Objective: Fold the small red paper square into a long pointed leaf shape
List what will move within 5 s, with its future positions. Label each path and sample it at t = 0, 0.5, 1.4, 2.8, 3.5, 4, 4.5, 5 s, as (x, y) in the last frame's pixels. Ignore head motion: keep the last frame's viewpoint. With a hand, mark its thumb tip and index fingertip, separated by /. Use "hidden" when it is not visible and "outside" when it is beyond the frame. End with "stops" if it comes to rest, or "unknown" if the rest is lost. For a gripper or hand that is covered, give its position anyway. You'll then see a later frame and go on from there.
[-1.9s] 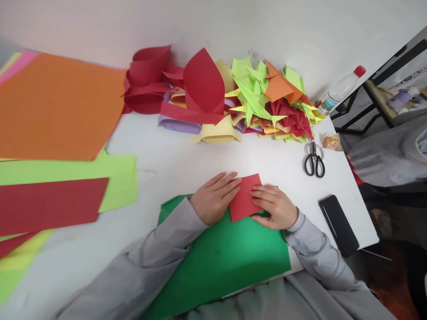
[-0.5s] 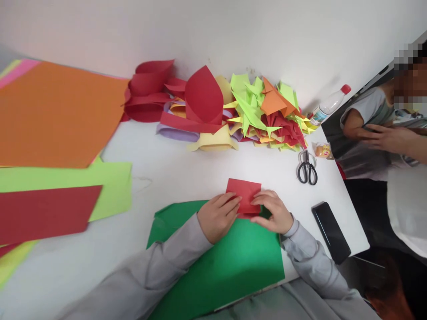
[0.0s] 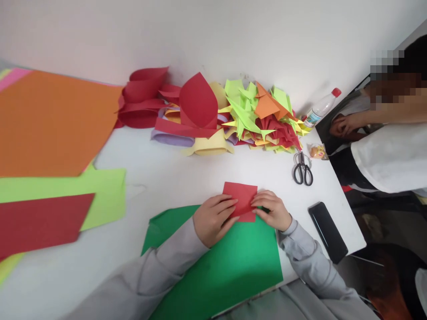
left hand: (237, 214)/(239, 210) (237, 219)/(240, 209) (235, 211)/(238, 207) (225, 236)/(233, 230) (224, 245)/(237, 236) (220, 246)/(235, 238) stops
right hand: (253, 209)/(251, 208) (256, 204)/(254, 204) (258, 210)/(254, 201) (249, 196)/(251, 199) (251, 196)/(252, 200) (251, 196)/(253, 200) stops

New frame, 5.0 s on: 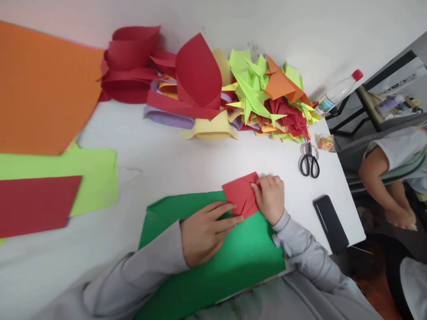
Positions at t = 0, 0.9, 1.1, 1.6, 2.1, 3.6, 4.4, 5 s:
left hand: (224, 233)/(238, 230) (227, 231)/(243, 225) (226, 234)/(242, 227) (229, 235)/(247, 225) (241, 224)/(250, 214) (246, 217)/(252, 210) (246, 218)/(251, 212) (241, 227)/(246, 219)
right hand: (253, 183)/(257, 187) (253, 184)/(257, 188) (253, 184)/(257, 187) (253, 184)/(257, 188) (253, 183)/(257, 187) (253, 197)/(256, 182) (256, 193)/(256, 180) (258, 193)/(263, 185)

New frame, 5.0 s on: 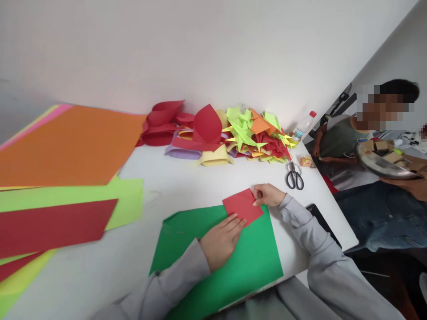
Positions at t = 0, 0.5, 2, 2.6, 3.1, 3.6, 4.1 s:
left hand: (240, 237)/(243, 231) (234, 242)/(244, 230) (245, 231)/(246, 227) (235, 251)/(237, 246) (234, 253)/(243, 240) (233, 245)/(238, 236) (224, 216)/(226, 211)
right hand: (253, 207)/(256, 199) (255, 204)/(257, 198) (252, 212)/(253, 199) (253, 208)/(254, 199) (255, 205)/(255, 199) (254, 204)/(249, 195) (241, 233)/(243, 223)

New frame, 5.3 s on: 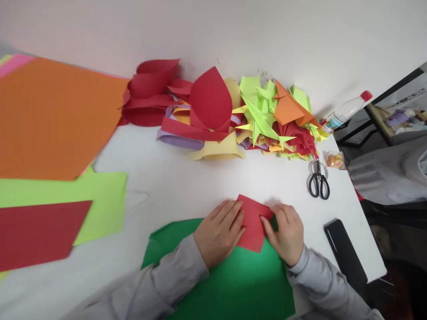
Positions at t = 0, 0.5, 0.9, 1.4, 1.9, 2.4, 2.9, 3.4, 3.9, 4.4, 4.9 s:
left hand: (244, 225)/(244, 214) (241, 225)/(244, 210) (240, 226)/(245, 209) (240, 226)/(248, 209) (245, 230)/(246, 211) (248, 235)/(246, 209) stops
right hand: (264, 218)/(267, 212) (267, 230)/(260, 221) (274, 214)/(276, 208) (274, 220)/(273, 211) (263, 231)/(260, 228) (258, 238)/(246, 228) (264, 225)/(261, 205) (254, 234)/(244, 217) (248, 243)/(245, 215) stops

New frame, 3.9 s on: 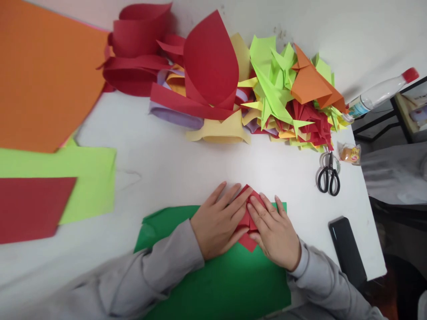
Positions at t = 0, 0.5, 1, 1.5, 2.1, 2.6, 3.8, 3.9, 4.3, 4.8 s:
left hand: (250, 227)/(252, 203) (249, 227)/(251, 201) (250, 226)/(252, 198) stops
right hand: (248, 234)/(247, 206) (250, 235)/(247, 209) (250, 234)/(246, 208) (252, 232)/(246, 209) (253, 243)/(249, 215) (250, 247)/(248, 214) (250, 248)/(249, 214) (250, 247)/(249, 214) (244, 253)/(248, 210) (249, 246)/(252, 217)

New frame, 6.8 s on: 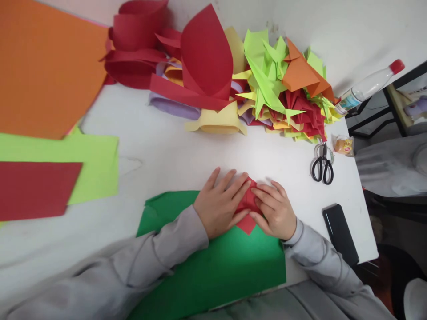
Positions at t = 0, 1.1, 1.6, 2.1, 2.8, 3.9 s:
left hand: (249, 207)/(251, 183) (249, 205)/(250, 177) (250, 206)/(250, 177) (250, 210)/(250, 177) (249, 209)/(248, 176) (250, 212)/(246, 171)
right hand: (251, 212)/(251, 205) (251, 221)/(255, 218) (258, 226)/(267, 230) (254, 233)/(262, 230) (257, 217)/(257, 212) (263, 199)/(265, 191)

